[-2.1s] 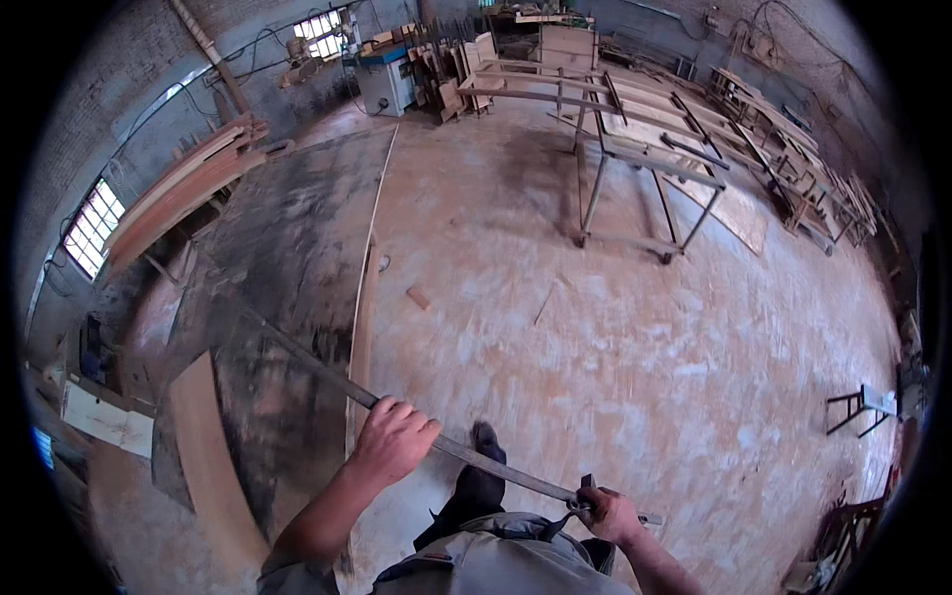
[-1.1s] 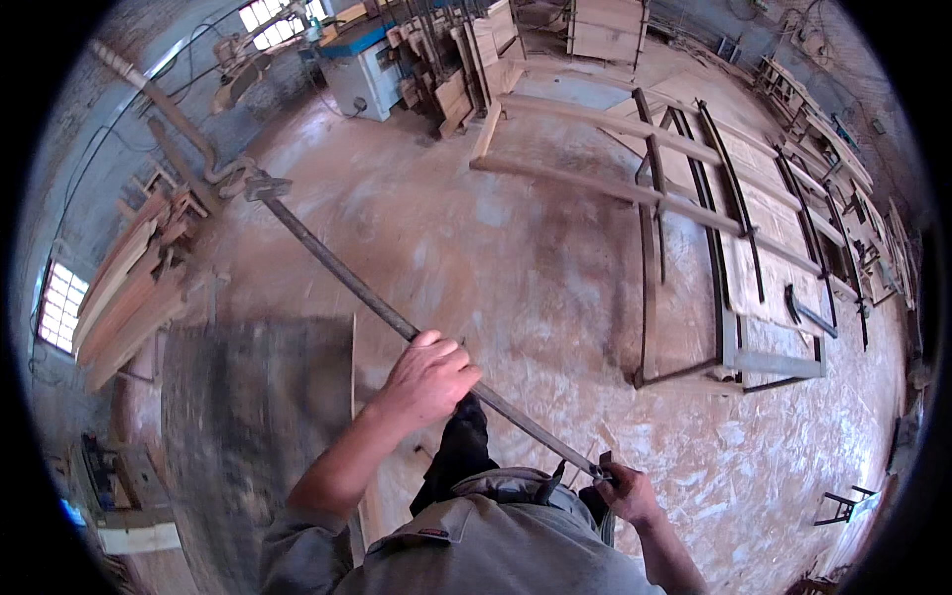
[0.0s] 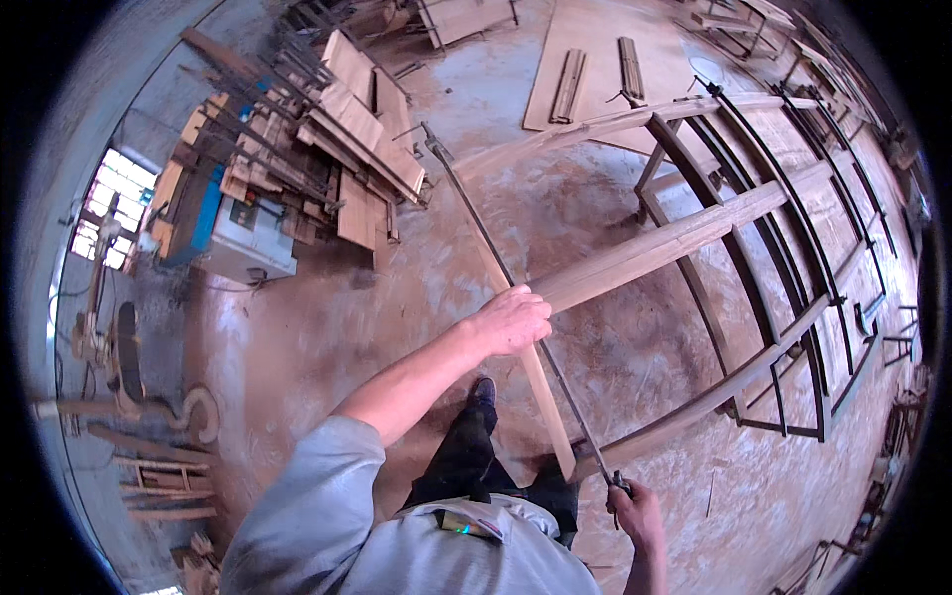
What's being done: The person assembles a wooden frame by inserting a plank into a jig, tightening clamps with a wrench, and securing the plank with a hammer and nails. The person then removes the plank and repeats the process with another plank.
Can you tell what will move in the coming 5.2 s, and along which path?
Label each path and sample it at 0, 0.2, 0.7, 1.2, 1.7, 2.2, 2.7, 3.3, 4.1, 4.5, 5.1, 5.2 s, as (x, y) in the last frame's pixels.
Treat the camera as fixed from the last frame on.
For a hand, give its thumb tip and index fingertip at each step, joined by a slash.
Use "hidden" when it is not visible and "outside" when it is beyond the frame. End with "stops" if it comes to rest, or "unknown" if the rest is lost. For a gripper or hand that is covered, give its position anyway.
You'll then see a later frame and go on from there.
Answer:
long metal bar clamp: (512, 286) (503, 281) (507, 312) (514, 330) (504, 326) (507, 325) (539, 369) (508, 310) (519, 326) (505, 312) (510, 321) (516, 320)
metal ring wrench: (617, 498) (588, 492) (593, 483) (588, 523) (611, 543) (516, 493) (542, 497) (558, 531) (551, 502) (557, 510) (553, 501) (554, 498)
left hand: (533, 333)/(531, 336) (513, 315)/(513, 319) (502, 321)/(507, 322) (497, 316)/(508, 320) (500, 319)/(507, 322) (518, 360)/(514, 358) (533, 381)/(534, 380) (504, 322)/(511, 324) (513, 364)/(527, 365) stops
right hand: (615, 489)/(612, 497) (589, 484)/(585, 494) (572, 477)/(578, 477) (556, 502)/(576, 487) (600, 530)/(598, 535) (571, 480)/(554, 470) (597, 486)/(573, 463) (560, 516)/(561, 526) (548, 489)/(579, 483) (552, 500)/(578, 496) stops

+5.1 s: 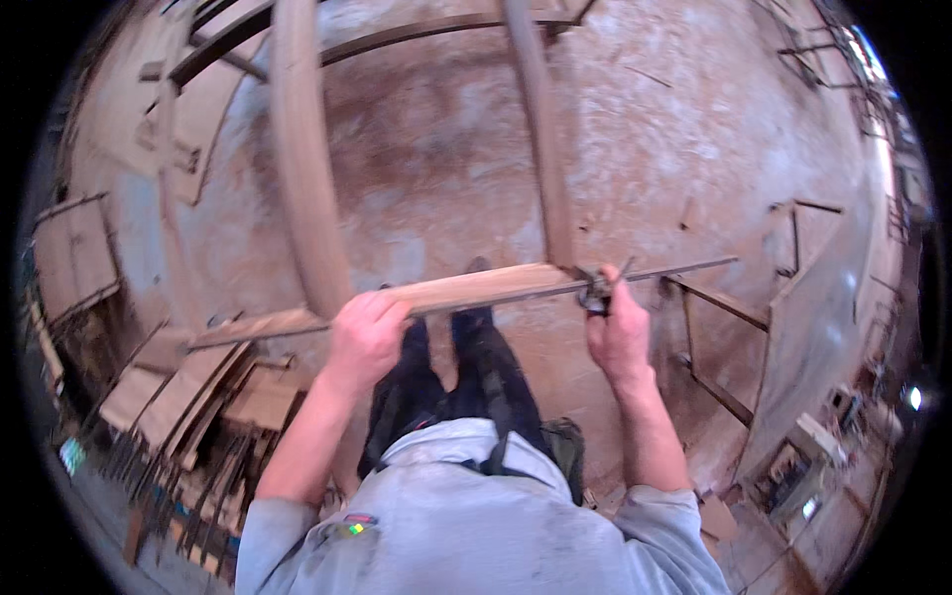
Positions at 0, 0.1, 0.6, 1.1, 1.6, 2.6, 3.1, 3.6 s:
metal ring wrench: (598, 302) (595, 301) (597, 307) (592, 305) (608, 298) (603, 297) (615, 304) (631, 284)
left hand: (408, 325)/(407, 312) (403, 322)/(407, 305) (405, 322)/(411, 304) (404, 320)/(411, 303) (401, 320)/(408, 301) (403, 316)/(409, 297) (404, 316)/(412, 297) (418, 315)/(422, 300)
right hand: (598, 303)/(605, 265) (597, 301)/(603, 263) (589, 307)/(593, 268) (591, 307)/(600, 262) (593, 290)/(610, 259) (596, 299)/(602, 264) (605, 296)/(607, 271) (594, 278)/(603, 264)

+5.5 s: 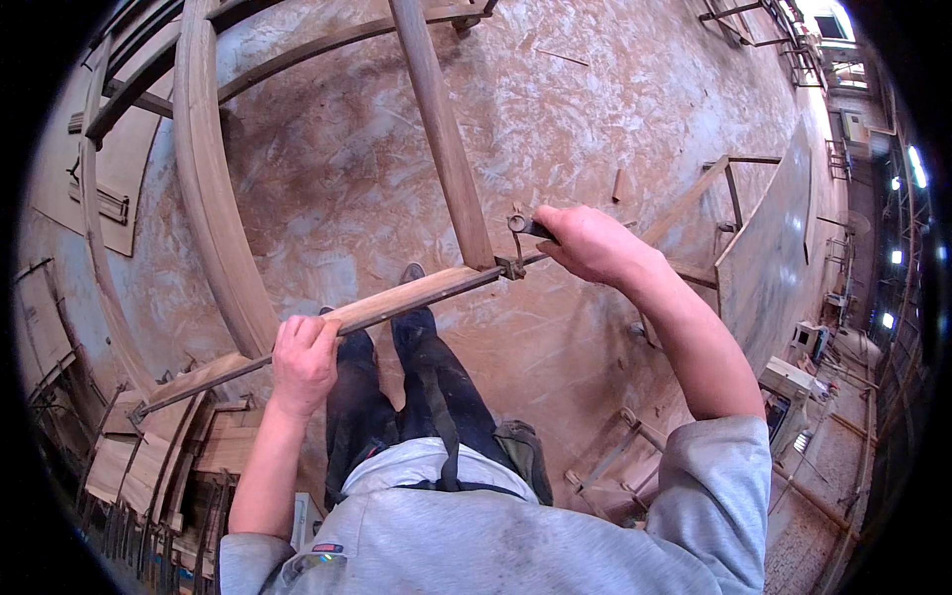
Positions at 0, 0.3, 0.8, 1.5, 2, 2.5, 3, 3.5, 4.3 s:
metal ring wrench: (568, 237) (580, 235) (538, 295) (513, 323) (513, 313) (549, 310) (550, 335) (399, 326) (368, 339)
left hand: (333, 341)/(336, 324) (330, 341)/(334, 324) (333, 341)/(333, 323) (333, 337)/(334, 322) (335, 334)/(338, 319) (348, 335)/(348, 323) (323, 351)/(306, 325) (243, 382)/(231, 348) (241, 375)/(233, 347)
right hand: (542, 241)/(550, 234) (549, 250)/(556, 244) (540, 309)/(530, 307) (511, 317)/(499, 318) (514, 306)/(503, 315) (546, 297)/(549, 318) (548, 298)/(538, 332) (392, 303)/(371, 316) (359, 314)/(343, 317)

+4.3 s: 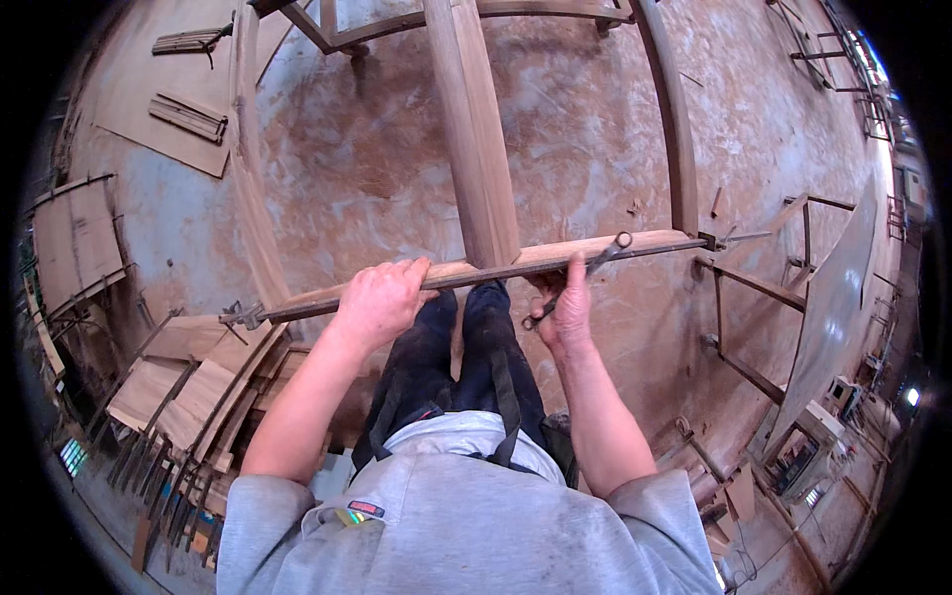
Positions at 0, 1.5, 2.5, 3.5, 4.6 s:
metal ring wrench: (579, 278) (507, 177) (521, 166) (488, 153) (507, 157)
left hand: (424, 295)/(421, 263) (432, 294)/(425, 275) (438, 296)/(426, 265) stops
right hand: (580, 253)/(550, 255) (486, 177)/(516, 191) (506, 162)/(521, 165) (482, 147)/(512, 158) (471, 157)/(489, 167)

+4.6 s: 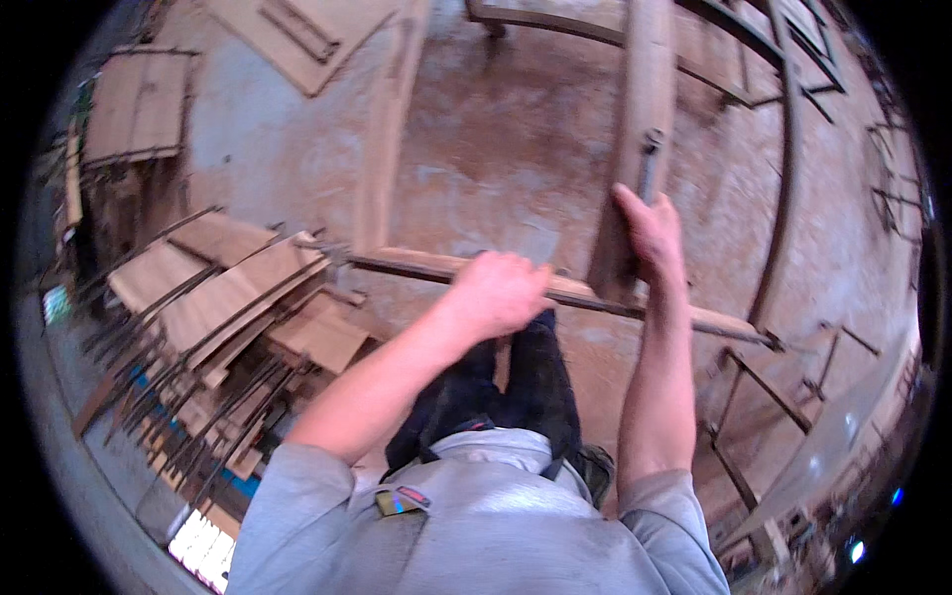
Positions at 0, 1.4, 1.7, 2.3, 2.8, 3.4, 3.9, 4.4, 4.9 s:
long metal bar clamp: (602, 305) (555, 303) (552, 302) (601, 312) (606, 314) (604, 311) (595, 306) (604, 311) (604, 310)
metal ring wrench: (646, 201) (622, 194) (619, 191) (648, 202) (648, 200) (647, 200) (638, 197) (645, 203) (649, 200)
left hand: (541, 306)/(532, 278) (273, 239)/(283, 217) (254, 235)/(266, 223) (289, 278)/(294, 270) (290, 260)/(297, 245) (345, 291)/(342, 241) (339, 277)/(341, 243) (273, 227)/(256, 235) (293, 237)/(297, 254)

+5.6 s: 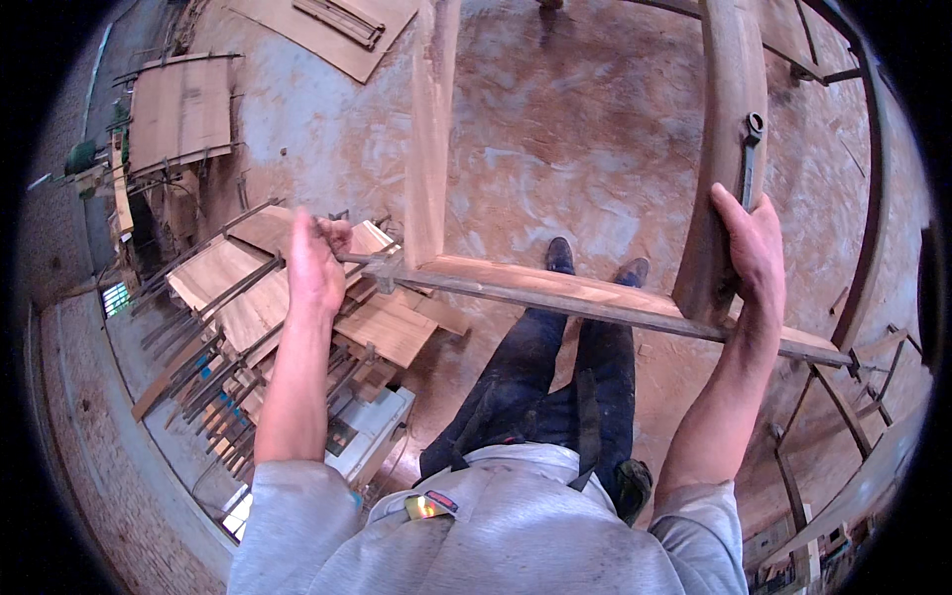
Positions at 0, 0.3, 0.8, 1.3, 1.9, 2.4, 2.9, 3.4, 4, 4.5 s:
long metal bar clamp: (690, 329) (679, 329) (678, 327) (694, 328) (600, 295) (592, 281) (675, 311) stops
metal ring wrench: (745, 199) (739, 195) (736, 199) (749, 202) (720, 197) (708, 185) (724, 201) (757, 225) stops
left hand: (308, 215)/(322, 225) (291, 236)/(311, 244) (320, 286)/(323, 259) (345, 235)/(353, 238) (328, 222)/(328, 240) (323, 229)/(332, 251) (545, 316)/(558, 290) (529, 288)/(544, 276) (736, 288)/(720, 254) (767, 344)/(739, 330)
right hand: (714, 184)/(720, 196) (707, 189)/(709, 210) (703, 186)/(709, 202) (719, 187)/(723, 199) (693, 190)/(717, 204) (685, 185)/(707, 194) (704, 182)/(726, 189) (771, 399)/(778, 374) (880, 387)/(880, 376) (889, 311)/(884, 311)

